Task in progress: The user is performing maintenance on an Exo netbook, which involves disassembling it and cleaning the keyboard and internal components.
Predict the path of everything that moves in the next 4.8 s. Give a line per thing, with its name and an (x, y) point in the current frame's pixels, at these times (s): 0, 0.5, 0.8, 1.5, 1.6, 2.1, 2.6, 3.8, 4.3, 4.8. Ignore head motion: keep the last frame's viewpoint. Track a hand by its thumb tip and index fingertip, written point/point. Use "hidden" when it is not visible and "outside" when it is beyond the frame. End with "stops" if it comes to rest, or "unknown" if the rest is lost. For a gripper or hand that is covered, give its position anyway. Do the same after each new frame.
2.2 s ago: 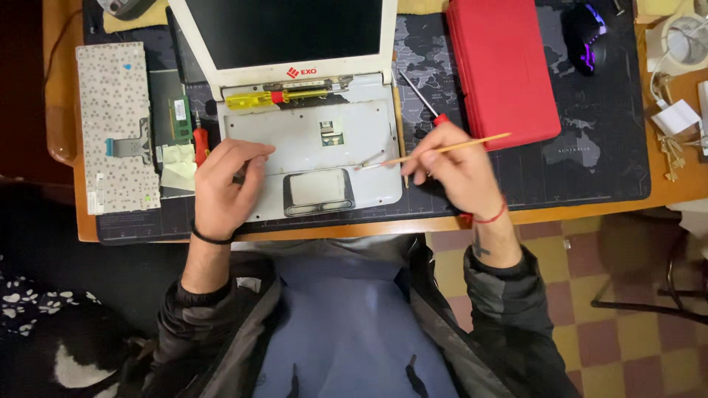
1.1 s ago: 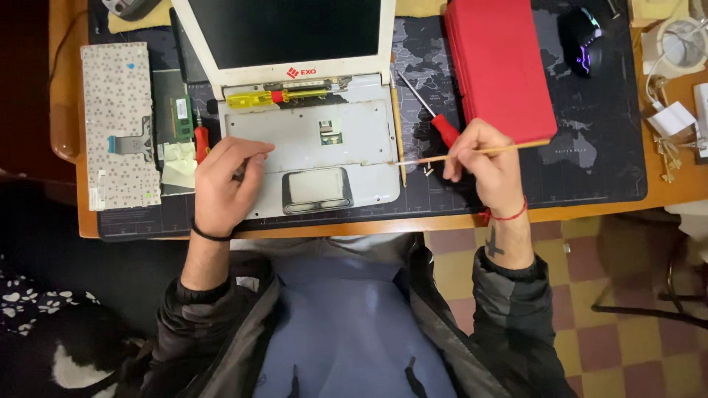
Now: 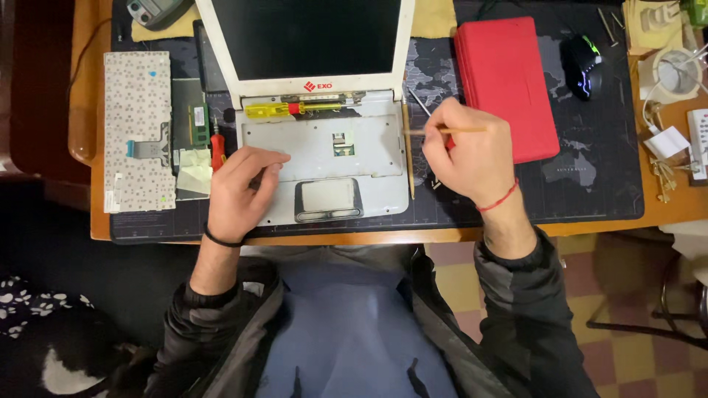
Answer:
thin wooden paintbrush: (446, 130) (450, 151) (442, 150) (436, 120) (432, 123) (449, 148) (423, 143) hidden hidden hidden
pale yellow cleaning wipe: (195, 170) (195, 170) (195, 170) (195, 170) (195, 170) (195, 170) (195, 170) (194, 174) (242, 142) (311, 98)
left hand: (274, 162)/(286, 160) (279, 166)/(288, 163) (286, 171)/(284, 176) (271, 166)/(288, 159) (280, 170)/(286, 169) (258, 165)/(273, 152) (263, 162)/(274, 151) (230, 234)/(249, 220) (218, 198)/(240, 187) (297, 85)/(305, 77)
right hand: (428, 125)/(430, 137) (445, 152)/(436, 149) (437, 140)/(424, 139) (435, 116)/(426, 124) (417, 142)/(421, 117) (457, 185)/(451, 132) (417, 160)/(416, 143) (195, 173)/(199, 158) (262, 133)/(251, 113) (333, 115)/(341, 100)

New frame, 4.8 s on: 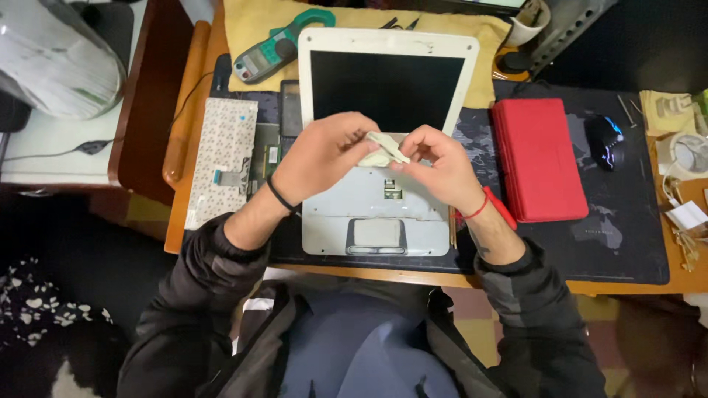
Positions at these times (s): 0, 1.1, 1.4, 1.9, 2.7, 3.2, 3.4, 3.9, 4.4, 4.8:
pale yellow cleaning wipe: (382, 150) (397, 158) (398, 156) (393, 156) (383, 142) (432, 76) (446, 71) (330, 66) (324, 72) (352, 82)
left hand: (374, 140)/(382, 134) (360, 125)/(382, 118) (388, 143)/(384, 158) (367, 151)/(369, 157) (349, 133)/(351, 115) (301, 99)/(305, 74) (299, 98)/(309, 79) (301, 98)/(306, 75) (290, 88)/(307, 76) (287, 90)/(307, 78)
right hand: (393, 166)/(402, 154) (405, 152)/(406, 155) (409, 149)/(408, 150) (421, 143)/(414, 148) (392, 137)/(400, 128) (428, 96)/(419, 85) (434, 99)/(437, 81) (322, 111)/(312, 72) (326, 127)/(308, 84) (354, 140)/(344, 91)

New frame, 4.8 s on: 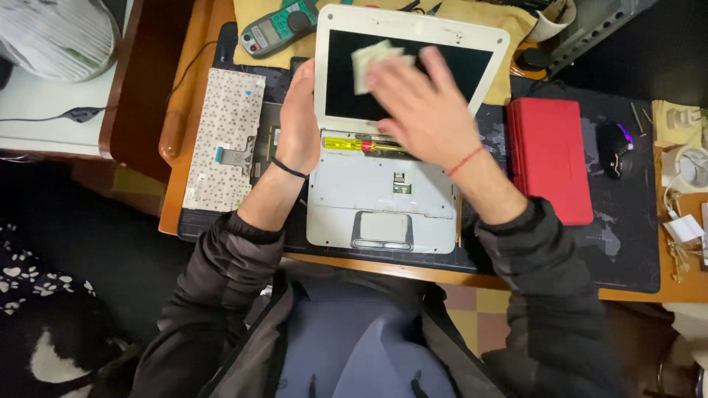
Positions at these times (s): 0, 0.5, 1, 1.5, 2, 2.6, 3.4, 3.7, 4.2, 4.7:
pale yellow cleaning wipe: (377, 66) (414, 70) (447, 113) (344, 113) (453, 121) (393, 111) (341, 62) (349, 59) (488, 75) (468, 101)
left hand: (308, 70)/(330, 58) (311, 72)/(331, 57) (315, 78)/(328, 60) (309, 73)/(326, 56) (308, 72)/(334, 58) (306, 72)/(339, 56) (315, 76)/(327, 54) (321, 87)/(327, 54) stops
right hand: (372, 129)/(368, 76) (398, 119)/(403, 80) (441, 131)/(437, 123) (349, 119)/(341, 119) (433, 126)/(448, 134) (376, 132)/(364, 127) (346, 80)/(337, 48) (352, 92)/(342, 50) (489, 70)/(489, 70) (478, 107)/(469, 97)

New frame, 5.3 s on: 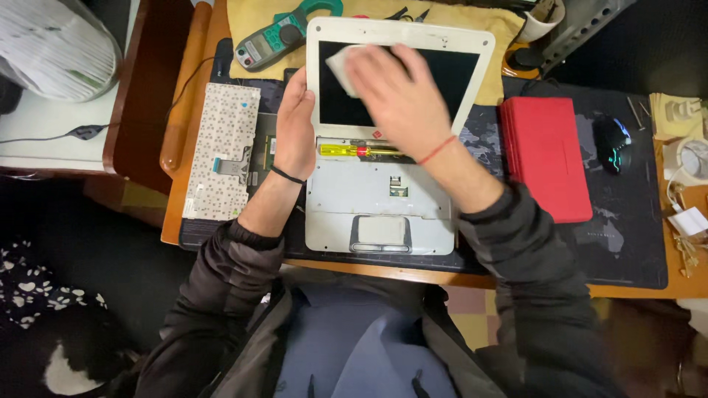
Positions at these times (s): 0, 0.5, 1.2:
pale yellow cleaning wipe: (346, 69) (431, 128) (350, 69)
right hand: (368, 87)/(347, 62) (435, 133)/(429, 130) (366, 82)/(351, 73)

